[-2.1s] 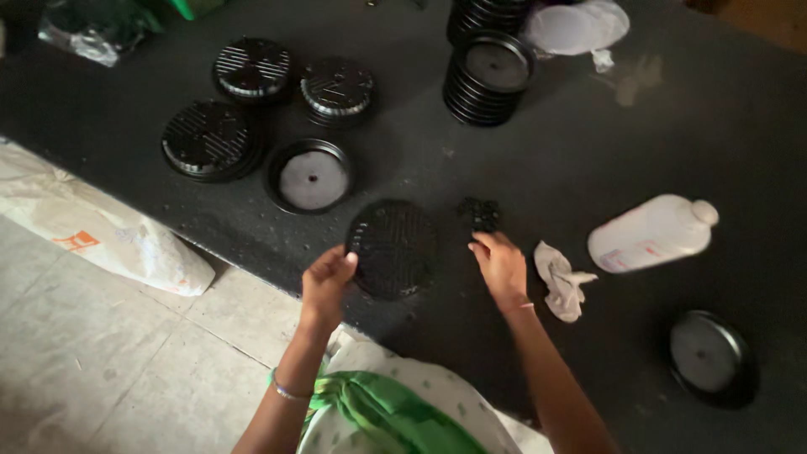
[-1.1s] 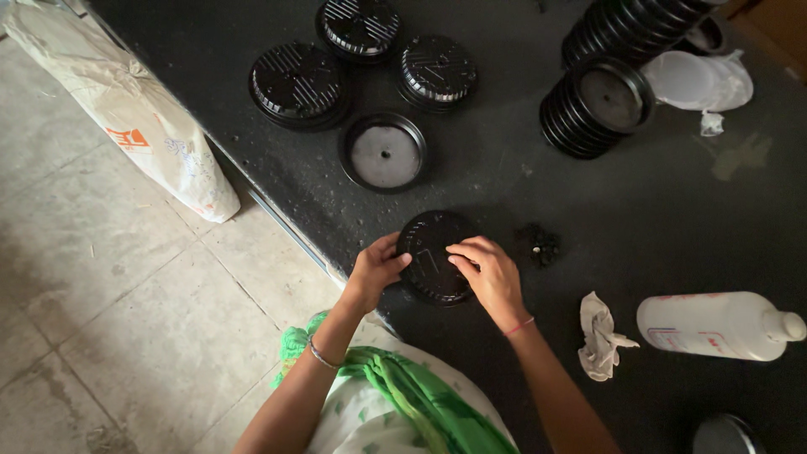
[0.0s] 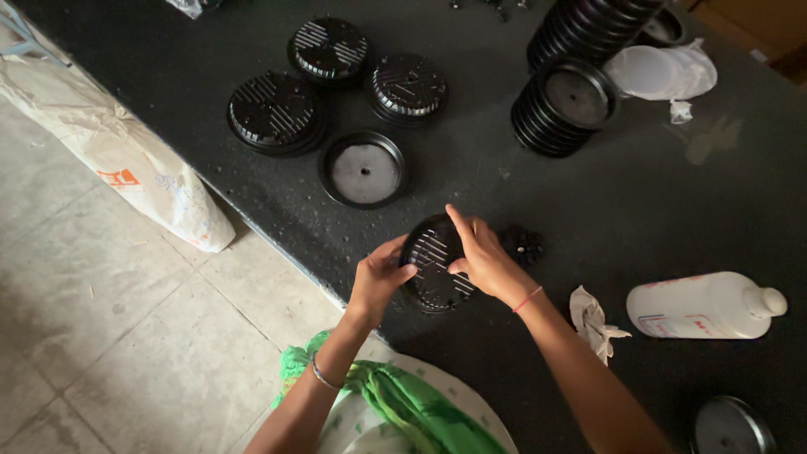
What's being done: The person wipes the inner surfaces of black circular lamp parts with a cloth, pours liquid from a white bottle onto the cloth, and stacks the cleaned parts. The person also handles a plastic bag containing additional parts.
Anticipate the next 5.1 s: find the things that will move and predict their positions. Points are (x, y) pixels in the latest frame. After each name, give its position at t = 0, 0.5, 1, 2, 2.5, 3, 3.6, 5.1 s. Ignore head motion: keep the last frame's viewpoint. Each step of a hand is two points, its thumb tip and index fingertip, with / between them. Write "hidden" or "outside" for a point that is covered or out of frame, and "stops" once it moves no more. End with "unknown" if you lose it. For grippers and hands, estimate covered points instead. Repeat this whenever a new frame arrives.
black round lamp part: (439, 264) (436, 272) (589, 80) (576, 88) stops
black round lamp part: (363, 170) (363, 170) (363, 170) (354, 171) (380, 238) (388, 246) (394, 250) (362, 211)
crumpled white cloth: (593, 323) (593, 323) (593, 323) (576, 336) (592, 311) (729, 280) (657, 301) (411, 228)
white plastic bottle: (700, 306) (700, 306) (700, 306) (700, 306) (700, 306) (671, 307) (699, 244) (659, 250)
left hand: (415, 271)/(413, 238) (400, 271)/(408, 243) (367, 266)/(363, 241) (371, 219)/(370, 195) (390, 286)/(394, 260) (378, 277)/(380, 252) (347, 273)/(347, 252) (377, 272)/(373, 236)
right hand: (452, 273)/(454, 208) (478, 273)/(469, 255) (583, 118)/(580, 108) (580, 331)/(581, 319) (602, 338)/(602, 314) (724, 298)/(732, 279) (641, 277)/(664, 271) (426, 242)/(425, 228)

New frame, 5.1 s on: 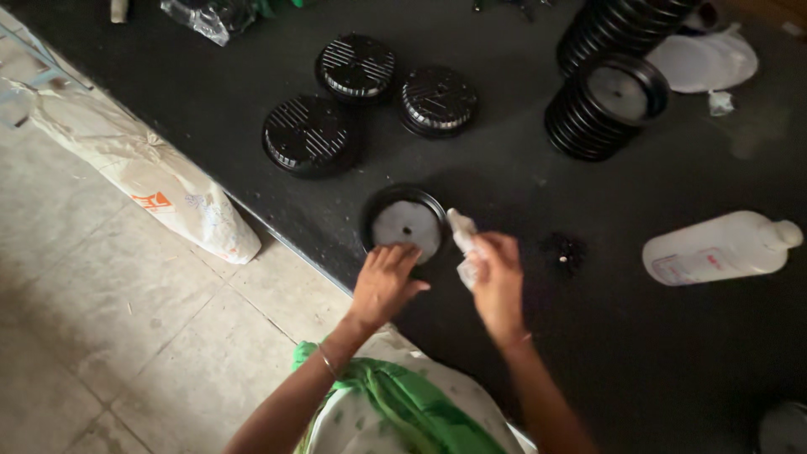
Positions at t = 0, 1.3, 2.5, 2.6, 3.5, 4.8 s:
black round lamp part: (405, 227) (411, 225) (417, 227) (419, 227) (425, 227) (427, 223)
crumpled white cloth: (464, 245) (468, 227) (371, 199) (356, 227) (397, 282) (600, 314)
left hand: (424, 287)/(419, 251) (435, 275)/(432, 251) (439, 282)/(438, 263) (438, 283)/(439, 264) (394, 207)/(397, 188) (401, 270)/(401, 236)
right hand: (475, 255)/(473, 242) (472, 235)/(475, 223) (389, 212)/(375, 203) (383, 233)/(364, 228) (430, 277)/(407, 280) (597, 332)/(603, 317)

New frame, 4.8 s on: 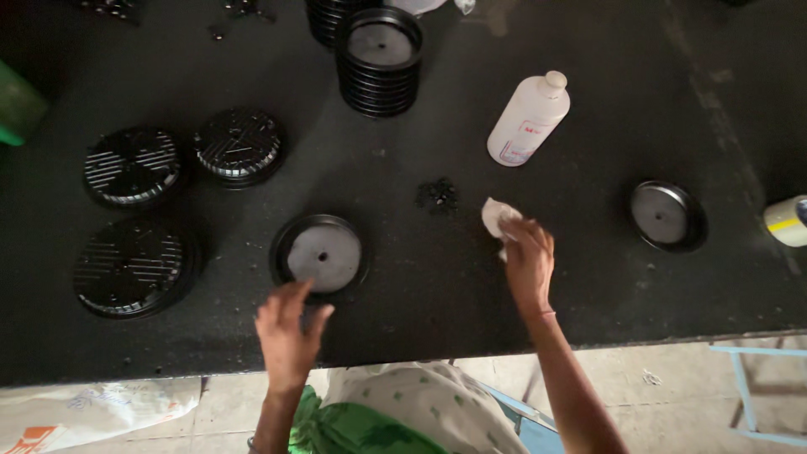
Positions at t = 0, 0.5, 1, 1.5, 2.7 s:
black round lamp part: (320, 255) (330, 259) (318, 279) (330, 274) (335, 272)
left hand: (329, 311)/(307, 283) (306, 306)/(295, 290) (270, 304)/(278, 302) (288, 299)/(285, 291) (307, 297)/(299, 281)
right hand: (508, 237)/(503, 223) (443, 220)/(457, 217) (446, 217)/(458, 216) (425, 224)/(425, 220) (335, 264)/(335, 259)

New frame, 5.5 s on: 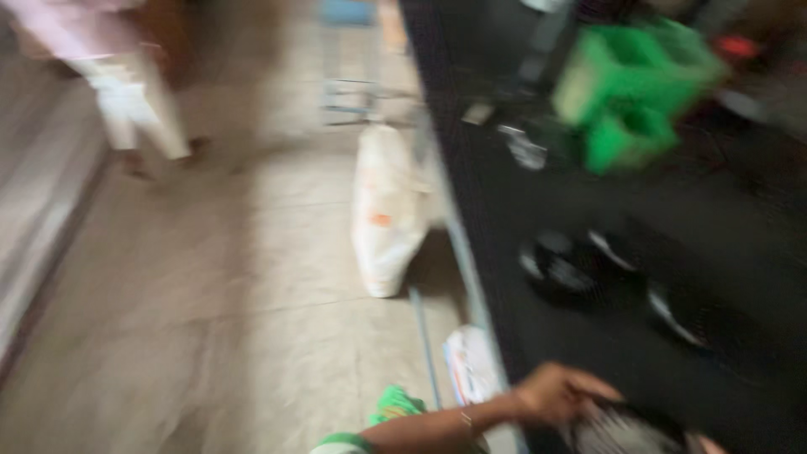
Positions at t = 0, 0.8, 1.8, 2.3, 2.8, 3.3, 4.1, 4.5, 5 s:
black round lamp part: (627, 429) outside outside stops
black round lamp part: (687, 315) (687, 315) (691, 313) (738, 391) outside (732, 440) stops
black round lamp part: hidden hidden hidden (666, 315) (564, 382) (569, 396) (560, 379) (554, 381) (565, 396)
crumpled white cloth: outside outside outside outside outside outside outside (600, 395) (592, 363)
left hand: (596, 416)/(615, 398) (507, 382)/(514, 373) (665, 314)/(653, 276) (640, 342)/(641, 328) (553, 441)/(555, 420) outside/(562, 444) (554, 446)/(569, 422) (569, 450)/(577, 424) outside/(578, 442)
right hand: (646, 447)/(662, 429) outside (717, 356)/(710, 356) (753, 432)/(759, 421) outside outside outside (604, 418)/(600, 401) (602, 383)/(600, 373)

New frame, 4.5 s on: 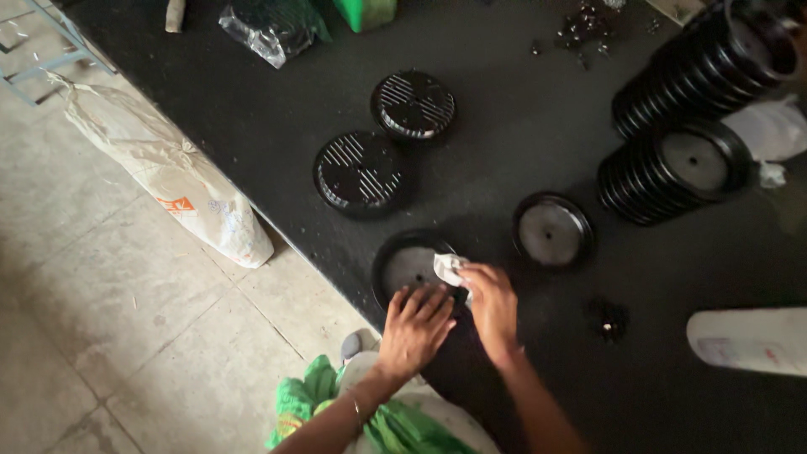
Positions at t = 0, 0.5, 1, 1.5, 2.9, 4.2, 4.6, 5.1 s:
black round lamp part: (552, 231) (552, 231) (552, 231) (552, 231) (552, 231) (552, 231) (556, 239) (509, 318)
black round lamp part: (417, 275) (432, 281) (431, 282) (436, 280) (437, 276) (437, 250) (452, 215) (452, 215)
crumpled white cloth: (451, 270) (438, 245) (476, 274) (369, 266) (378, 288) (455, 341) (526, 364) (510, 355)
left hand: (452, 324)/(450, 299) (457, 337)/(456, 312) (457, 339)/(458, 315) (452, 339)/(460, 314) (408, 241)/(411, 229) (402, 224)/(400, 211) (520, 278)/(532, 252) (501, 377)/(502, 365)
right hand: (466, 279)/(457, 269) (454, 250)/(448, 244) (482, 281)/(484, 271) (394, 276)/(375, 266) (403, 284)/(384, 286) (473, 355)/(469, 338) (536, 372)/(537, 355) (529, 377)/(529, 363)

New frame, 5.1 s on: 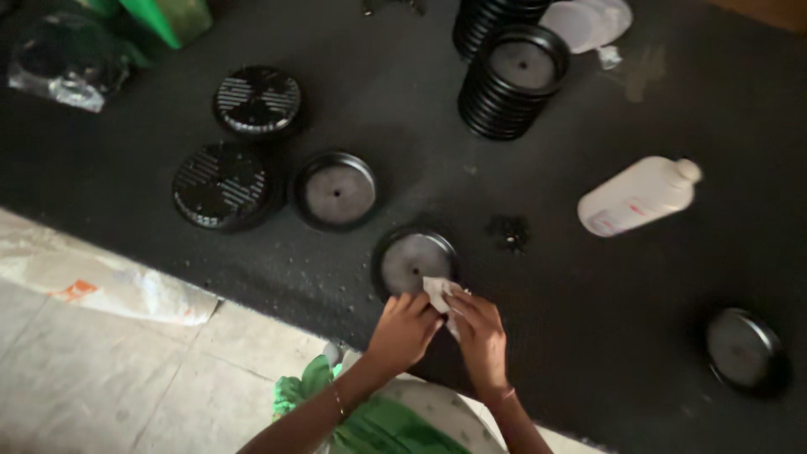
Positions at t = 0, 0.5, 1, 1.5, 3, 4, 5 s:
crumpled white cloth: (443, 300) (358, 243) (414, 222) (402, 227) (373, 289) (455, 300) (583, 284)
left hand: (439, 322)/(438, 312) (437, 321)/(439, 297) (444, 320)/(446, 298) (444, 319)/(445, 302) (409, 237)/(414, 219) (410, 238)/(418, 222) (396, 300)/(385, 269)
right hand: (462, 312)/(457, 299) (389, 240)/(373, 237) (424, 233)/(416, 224) (414, 235)/(405, 230) (399, 290)/(379, 287) (479, 310)/(459, 297) (564, 293)/(573, 276)

